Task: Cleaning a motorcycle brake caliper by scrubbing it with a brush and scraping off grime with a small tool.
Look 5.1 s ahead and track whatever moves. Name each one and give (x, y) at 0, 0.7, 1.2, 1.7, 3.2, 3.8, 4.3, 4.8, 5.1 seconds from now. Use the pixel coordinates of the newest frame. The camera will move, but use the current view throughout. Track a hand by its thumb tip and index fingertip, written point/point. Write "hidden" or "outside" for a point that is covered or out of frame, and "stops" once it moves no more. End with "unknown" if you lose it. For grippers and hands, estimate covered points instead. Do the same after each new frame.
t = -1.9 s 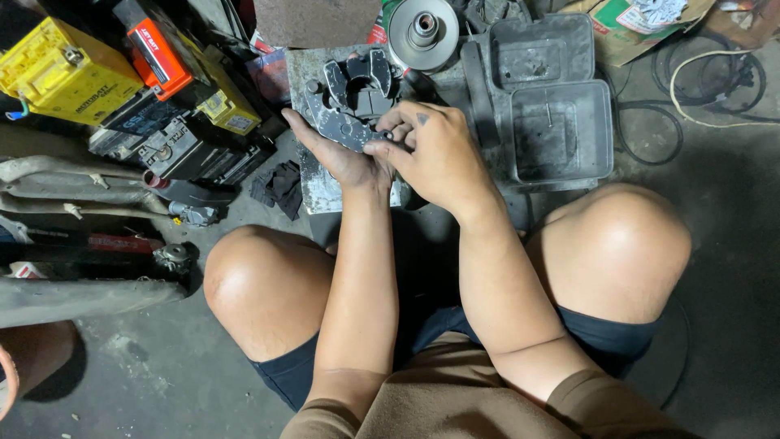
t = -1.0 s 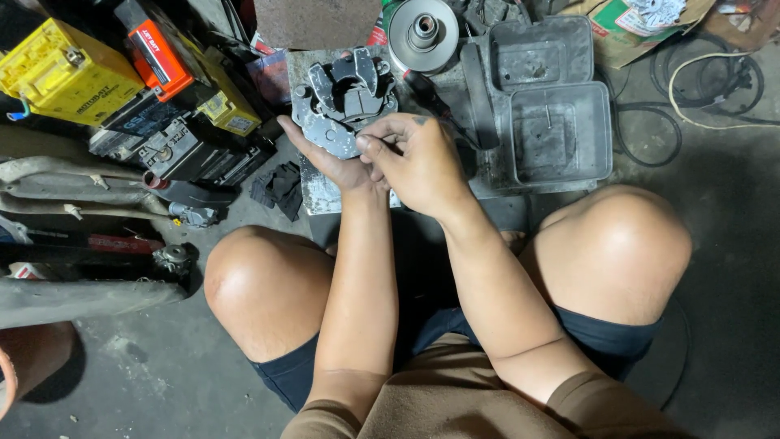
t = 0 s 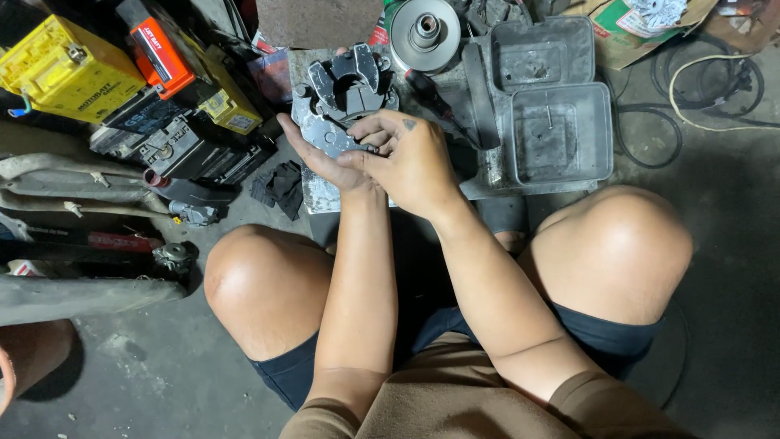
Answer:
black brake caliper: (346, 85) (343, 89) (334, 108) (351, 96) (352, 101) (360, 108) stops
brake pad with curved arm: (327, 134) (327, 138) (360, 95) (390, 92) (446, 32) (433, 21) (426, 21) stops
oblong grooved brake pad: (362, 100) (359, 105) hidden hidden (360, 118) (367, 124) (366, 123) stops
left hand: (302, 137)/(288, 111) (281, 122)/(330, 83) (271, 118)/(352, 57) (291, 107)/(350, 65) (283, 102)/(335, 71) (290, 106)/(323, 65) (288, 106)/(331, 71) (284, 107)/(334, 71) (290, 109)/(357, 70)
right hand: (347, 156)/(354, 135) (361, 137)/(358, 133) (393, 109)/(392, 95) (409, 105)/(415, 76) (473, 48)/(471, 39) (456, 32)/(453, 27) (466, 36)/(468, 29) (415, 102)/(412, 102) (405, 117)/(404, 114)

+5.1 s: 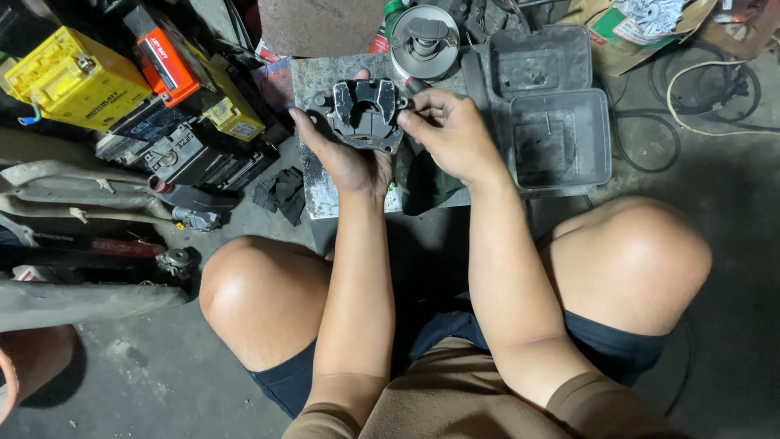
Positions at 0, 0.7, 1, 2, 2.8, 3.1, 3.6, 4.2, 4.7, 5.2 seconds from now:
black brake caliper: (362, 107) (350, 111) (356, 114) (365, 115) (360, 118) (360, 118) (363, 116) (364, 113) (376, 97) (369, 100)
oblong grooved brake pad: (372, 123) (424, 102) (422, 121) (503, 132) (435, 33) (429, 29) stops
left hand: (292, 114)/(358, 75) (278, 122)/(331, 76) (283, 119)/(340, 73) (289, 116)/(346, 70) (287, 121)/(339, 78) (287, 120)/(338, 79) (290, 117)/(338, 76) (290, 121)/(343, 76) (339, 104)/(356, 81) (327, 101)/(349, 78)
right hand: (405, 121)/(404, 118) (472, 91)/(483, 89) (464, 103)/(465, 97) (527, 113)/(492, 95) (455, 60)/(452, 56) (444, 54)/(440, 51) (441, 51)/(430, 54) (423, 83)/(415, 95) (411, 127)/(405, 68) (399, 120)/(409, 77)

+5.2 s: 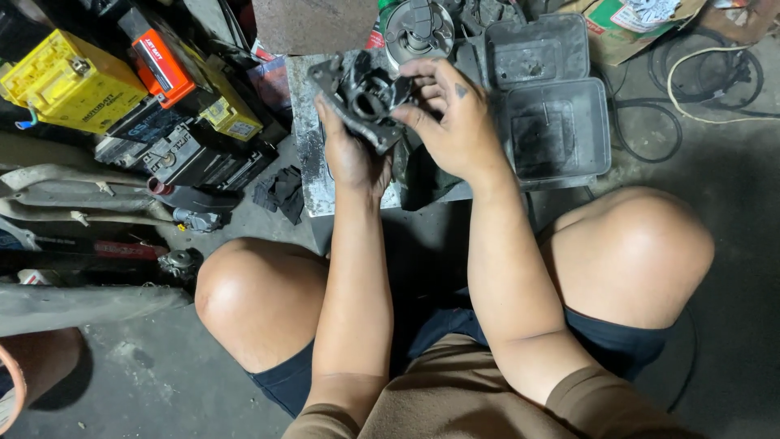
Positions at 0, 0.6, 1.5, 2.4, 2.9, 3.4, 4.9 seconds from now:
black brake caliper: (363, 98) (342, 109) stops
green-handled needle-nose pliers: hidden hidden (431, 109) (453, 176) (454, 164) (451, 184) (440, 154)
left hand: (321, 100)/(343, 76) (310, 107)/(339, 87) (302, 113)/(333, 94) (302, 108)/(337, 91) (299, 107)/(337, 92) (294, 110)/(333, 90) (286, 109)/(323, 82)
right hand: (393, 118)/(403, 74) (417, 138)/(423, 139) (439, 116)/(434, 106) (461, 172)/(464, 168) (457, 179)/(465, 170) (439, 195)/(451, 180) (453, 149)/(454, 165)

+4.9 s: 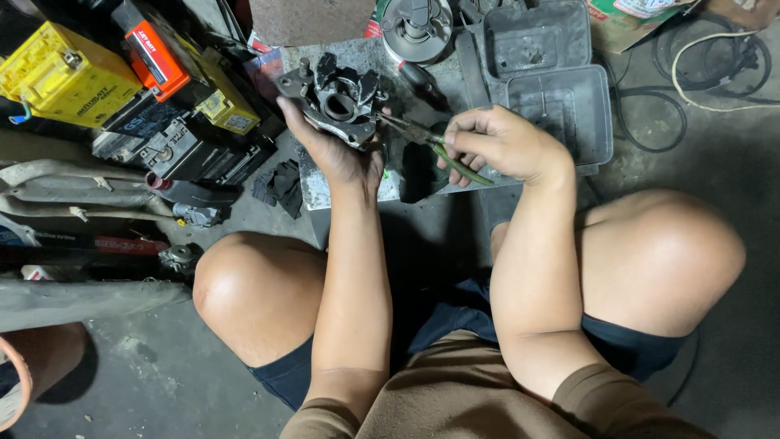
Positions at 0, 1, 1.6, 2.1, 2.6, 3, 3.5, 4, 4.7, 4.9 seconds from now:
black brake caliper: (338, 100) (352, 100) (354, 101) (352, 103) (351, 102) (350, 101) (353, 101) (344, 103) stops
green-handled needle-nose pliers: (436, 144) (434, 134) (432, 131) (427, 126) (428, 131) (429, 124) (429, 126) (440, 127) (412, 148) (407, 152)
left hand: (279, 99)/(316, 71) (351, 84)/(331, 79) (351, 89)/(322, 81) (349, 88)/(321, 85) (348, 89)/(319, 84) (348, 87)/(324, 79) (348, 88)/(327, 79) (337, 92)/(315, 87) stops
right hand: (450, 140)/(450, 156) (443, 132)/(443, 150) (437, 133)/(441, 149) (433, 130)/(438, 137) (436, 133)/(438, 152) (438, 127)/(441, 141) (437, 128)/(439, 138) (450, 128)/(449, 144) (411, 142)/(418, 125) (412, 134)/(410, 132)

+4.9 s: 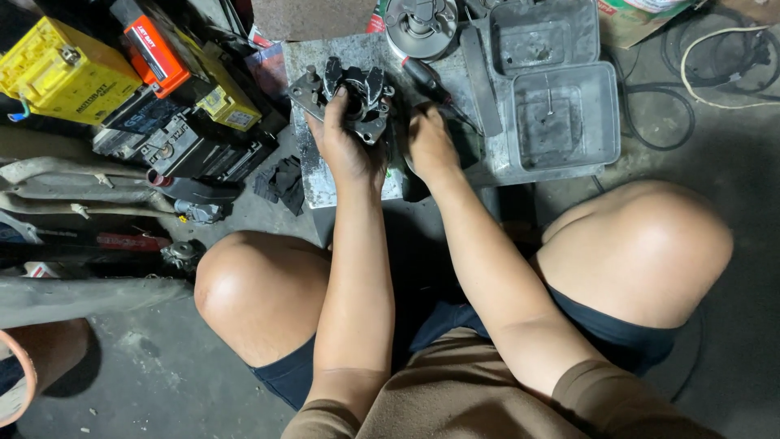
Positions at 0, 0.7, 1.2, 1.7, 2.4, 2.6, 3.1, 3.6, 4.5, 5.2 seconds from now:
black brake caliper: (345, 96) (349, 91) (349, 91) (350, 86) (354, 88) (361, 89) (367, 93) (368, 91) (363, 98) (361, 97)
small metal spring clip: hidden hidden hidden hidden hidden hidden (399, 95) (396, 91) (477, 48) (444, 37)
left hand: (340, 85)/(316, 81) (310, 108)/(333, 79) (313, 114)/(333, 85) (317, 107)/(330, 83) (331, 106)/(333, 89) (341, 107)/(337, 92) (352, 109)/(339, 78) (353, 104)/(345, 79) (318, 105)/(339, 77) (316, 106)/(337, 77)
right hand: (414, 130)/(412, 128) (410, 85)/(411, 86) (382, 99)/(390, 95) (383, 91)/(391, 88) (377, 101)/(377, 81) (386, 96)/(387, 81) (395, 98)/(398, 89) (394, 96)/(394, 85) (483, 62)/(485, 50) (442, 62)/(456, 41)

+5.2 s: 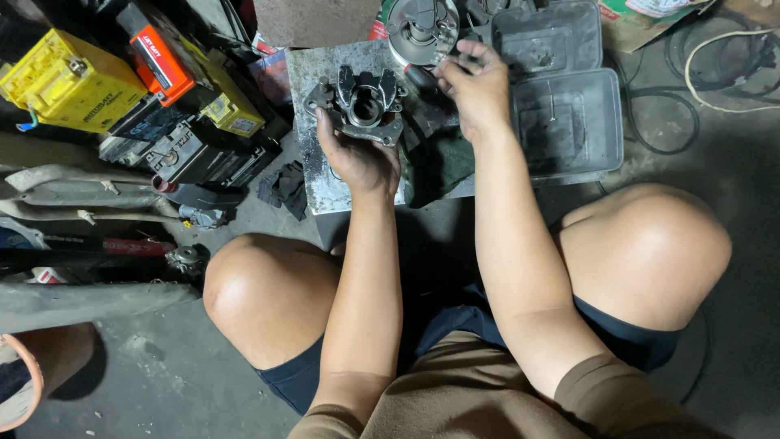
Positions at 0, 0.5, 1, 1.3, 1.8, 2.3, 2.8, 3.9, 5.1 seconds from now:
black brake caliper: (363, 104) (362, 104) (360, 102) (361, 104) (363, 102) (407, 118) (414, 122) (404, 121) (399, 113)
small metal spring clip: (445, 43) (430, 14) (432, 8) (427, 13) stops
left hand: (319, 113)/(339, 84) (319, 111)/(340, 82) (318, 109)/(337, 82) (319, 110)/(336, 82) (321, 111)/(346, 83) (373, 93)/(390, 70) (396, 90)/(399, 61) (395, 109)/(397, 74) (370, 97)/(385, 54)
right hand: (443, 67)/(457, 47) (437, 26)/(450, 6) (439, 13)/(448, 7) (438, 23)/(437, 18) (394, 125)/(406, 74) (403, 196)/(393, 45) (404, 175)/(407, 49) (398, 179)/(398, 50) (398, 157)/(423, 48)

